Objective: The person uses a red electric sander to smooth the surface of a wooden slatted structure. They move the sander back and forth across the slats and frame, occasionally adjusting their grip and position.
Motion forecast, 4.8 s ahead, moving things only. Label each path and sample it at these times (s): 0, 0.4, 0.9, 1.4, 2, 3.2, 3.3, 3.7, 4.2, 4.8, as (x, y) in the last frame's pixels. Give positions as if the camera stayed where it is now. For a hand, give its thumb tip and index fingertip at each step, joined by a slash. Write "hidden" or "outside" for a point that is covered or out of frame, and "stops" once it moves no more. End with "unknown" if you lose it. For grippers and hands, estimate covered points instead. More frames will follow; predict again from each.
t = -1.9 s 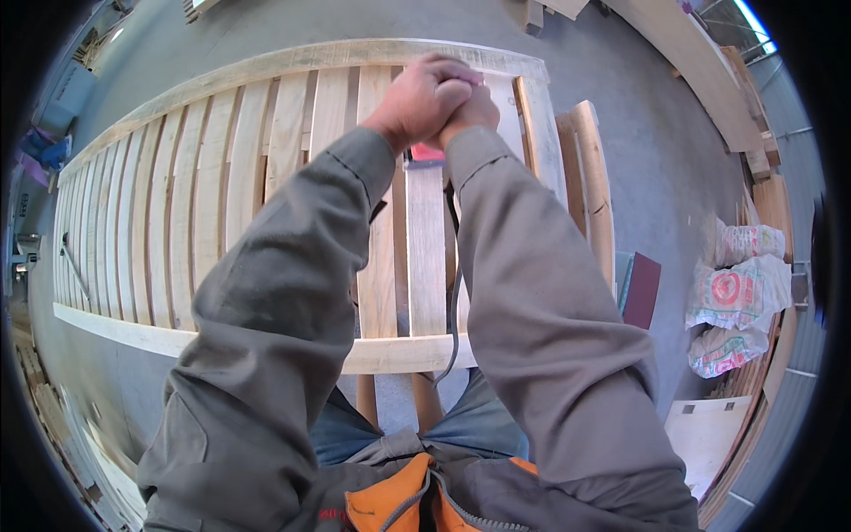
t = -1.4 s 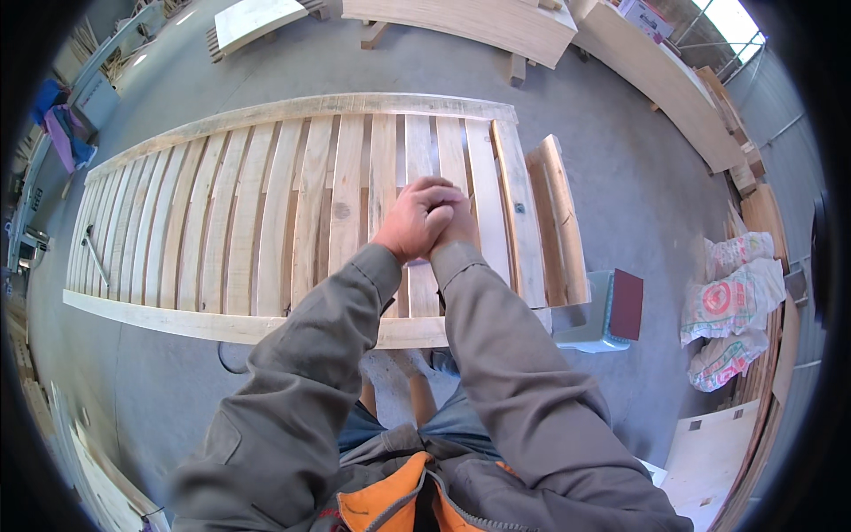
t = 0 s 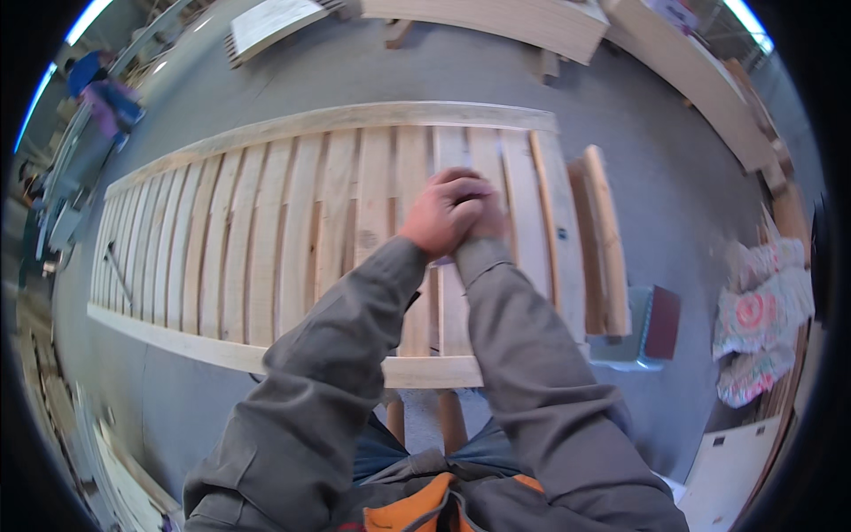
red electric sander: (443, 258) (467, 185) (485, 153) (465, 158) (496, 245) (460, 295) (454, 300) (501, 295) (484, 294) (477, 315)
left hand: (473, 205)/(484, 191) (486, 130)/(495, 125) (492, 98)/(502, 99) (470, 105)/(482, 104) (504, 202)/(515, 190) (474, 312)/(472, 276) (438, 328)/(434, 296) (362, 420)/(362, 406) (344, 406)/(341, 393) (342, 401)/(339, 389)
right hand: (472, 184)/(464, 184) (486, 119)/(473, 119) (477, 114)/(480, 101) (466, 126)/(468, 113) (494, 193)/(491, 177) (455, 304)/(470, 276) (455, 310)/(474, 276) (503, 293)/(541, 250) (501, 293)/(531, 251) (494, 315)/(522, 270)

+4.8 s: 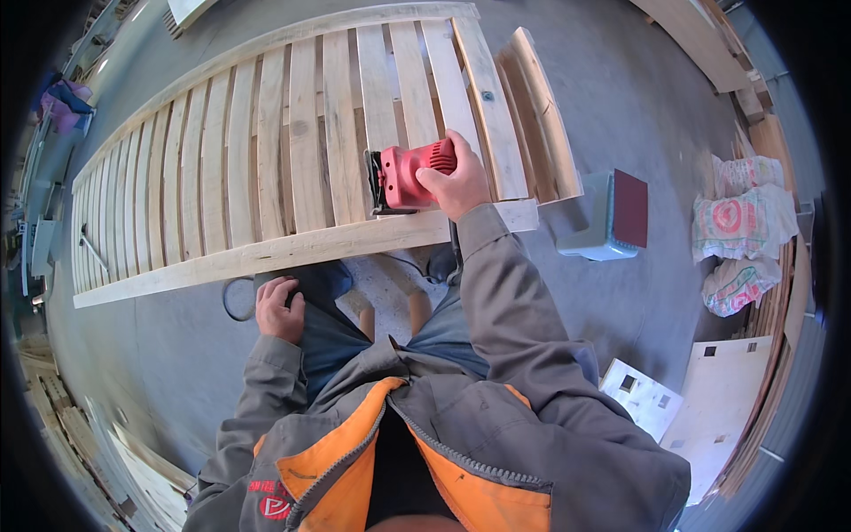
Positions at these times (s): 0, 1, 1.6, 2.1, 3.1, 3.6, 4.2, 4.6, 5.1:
red electric sander: (410, 177) (406, 149) (407, 172) (399, 108) (384, 24) (388, 33) (391, 98) (402, 147) (411, 173)
right hand: (424, 172)/(451, 133) (421, 142)/(444, 113) (420, 168)/(448, 132) (412, 96)/(435, 73) (394, 5)/(404, 2) (398, 18)/(408, 12) (405, 85)/(427, 65) (417, 139)/(443, 107) (424, 170)/(452, 133)

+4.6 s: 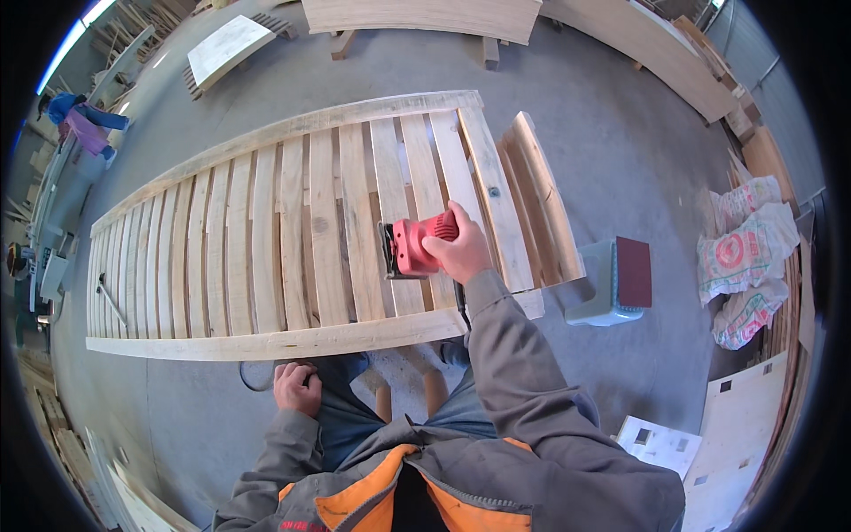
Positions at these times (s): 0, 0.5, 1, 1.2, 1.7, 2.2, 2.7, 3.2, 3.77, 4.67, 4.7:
red electric sander: (416, 246) (426, 272) (410, 175) (398, 147) (396, 119) (411, 159) (429, 226) (439, 268) (422, 187) (407, 126) (407, 127)
right hand: (430, 241)/(452, 205) (437, 270)/(462, 230) (418, 161)/(438, 137) (404, 131)/(417, 125) (398, 100)/(411, 89) (417, 145)/(434, 127) (440, 220)/(457, 192) (453, 266)/(469, 232) (433, 175)/(448, 156) (416, 110)/(421, 105) (416, 111)/(421, 107)

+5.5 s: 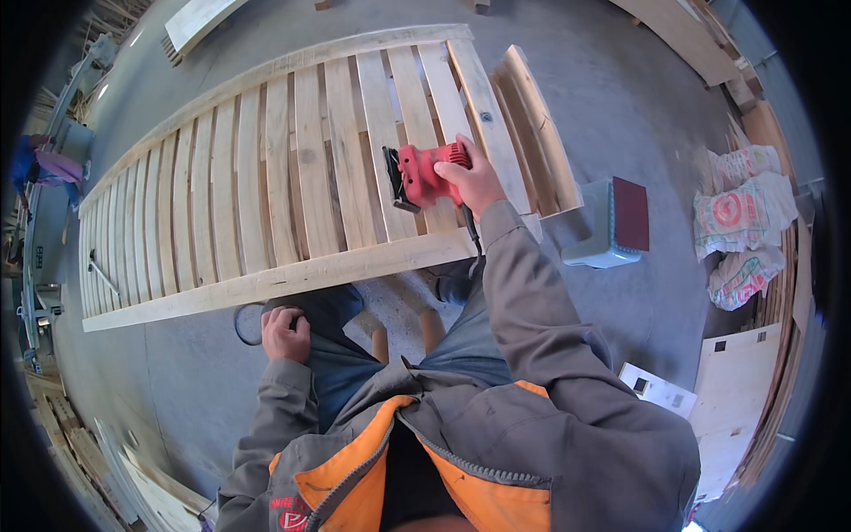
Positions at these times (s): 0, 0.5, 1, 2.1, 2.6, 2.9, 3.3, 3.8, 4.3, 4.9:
red electric sander: (423, 174) (426, 196) (403, 160) (369, 227) (369, 224) (386, 212) (372, 194) (389, 200) (389, 187) (382, 149)
left hand: (301, 318)/(299, 314) (301, 318)/(299, 314) (316, 323)/(311, 312) (326, 262)/(317, 225) (325, 236)/(321, 213) (338, 216)/(338, 202) (340, 181)/(340, 175) (366, 188)/(360, 180) (374, 168)/(355, 162) (374, 132)/(356, 127)
right hand: (439, 166)/(456, 139) (444, 190)/(457, 160) (420, 162)/(443, 120) (336, 282)/(333, 223) (338, 289)/(324, 233) (357, 272)/(349, 219) (482, 316)/(479, 285) (511, 325)/(515, 299) (508, 313)/(512, 291) (506, 310)/(510, 289)

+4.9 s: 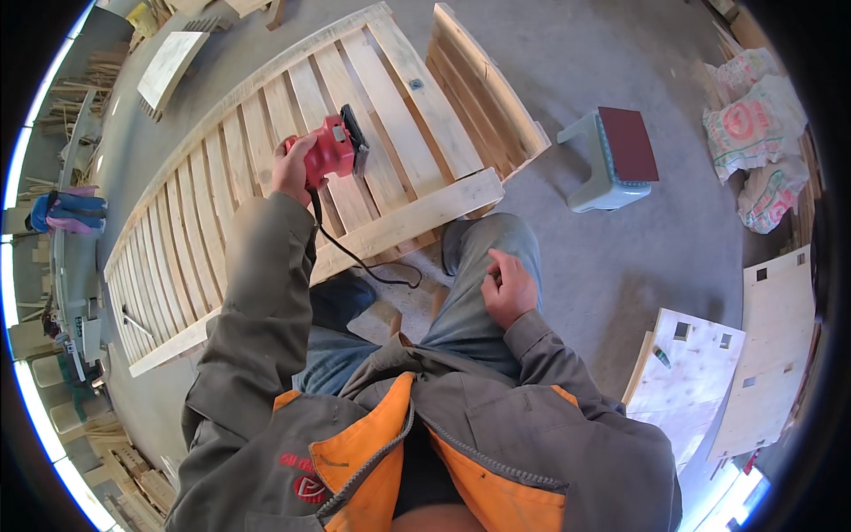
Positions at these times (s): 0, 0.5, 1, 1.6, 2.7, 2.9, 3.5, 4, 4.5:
red electric sander: (328, 149) (348, 192) (346, 171) (338, 148) (349, 183) (355, 195) (358, 149) (347, 198) (343, 194)
left hand: (312, 136)/(301, 136) (328, 181)/(317, 175) (324, 161)/(311, 158) (318, 139)/(306, 139) (327, 177)/(317, 171) (332, 190)/(323, 183) (326, 149)/(324, 138) (323, 196)/(318, 184) (321, 191)/(315, 181)

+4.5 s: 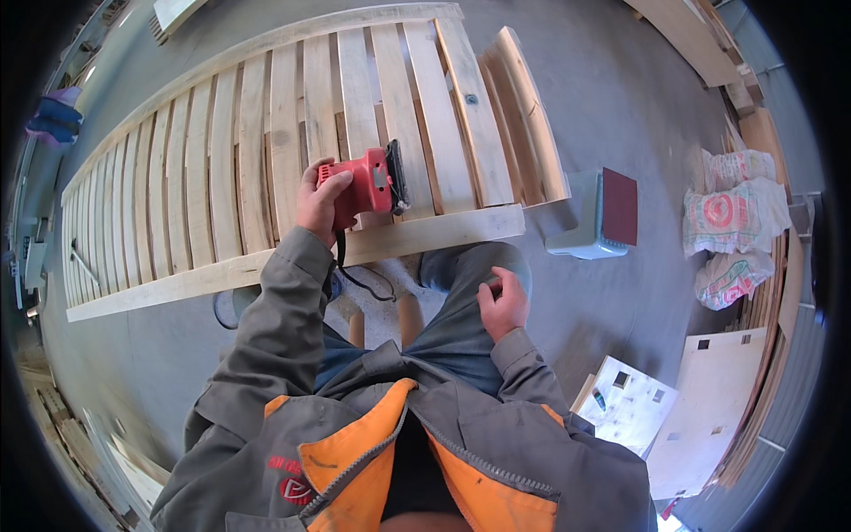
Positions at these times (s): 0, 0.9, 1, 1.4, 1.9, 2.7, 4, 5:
red electric sander: (364, 185) (368, 164) (366, 183) (385, 173) (352, 181) (369, 141) (350, 104) (356, 74)
left hand: (346, 175)/(334, 161) (349, 152)/(337, 143) (349, 173)/(337, 161) (361, 162)/(350, 154) (334, 168)/(323, 158) (349, 125)/(342, 123) (341, 83)/(331, 86) (347, 51)/(334, 54)

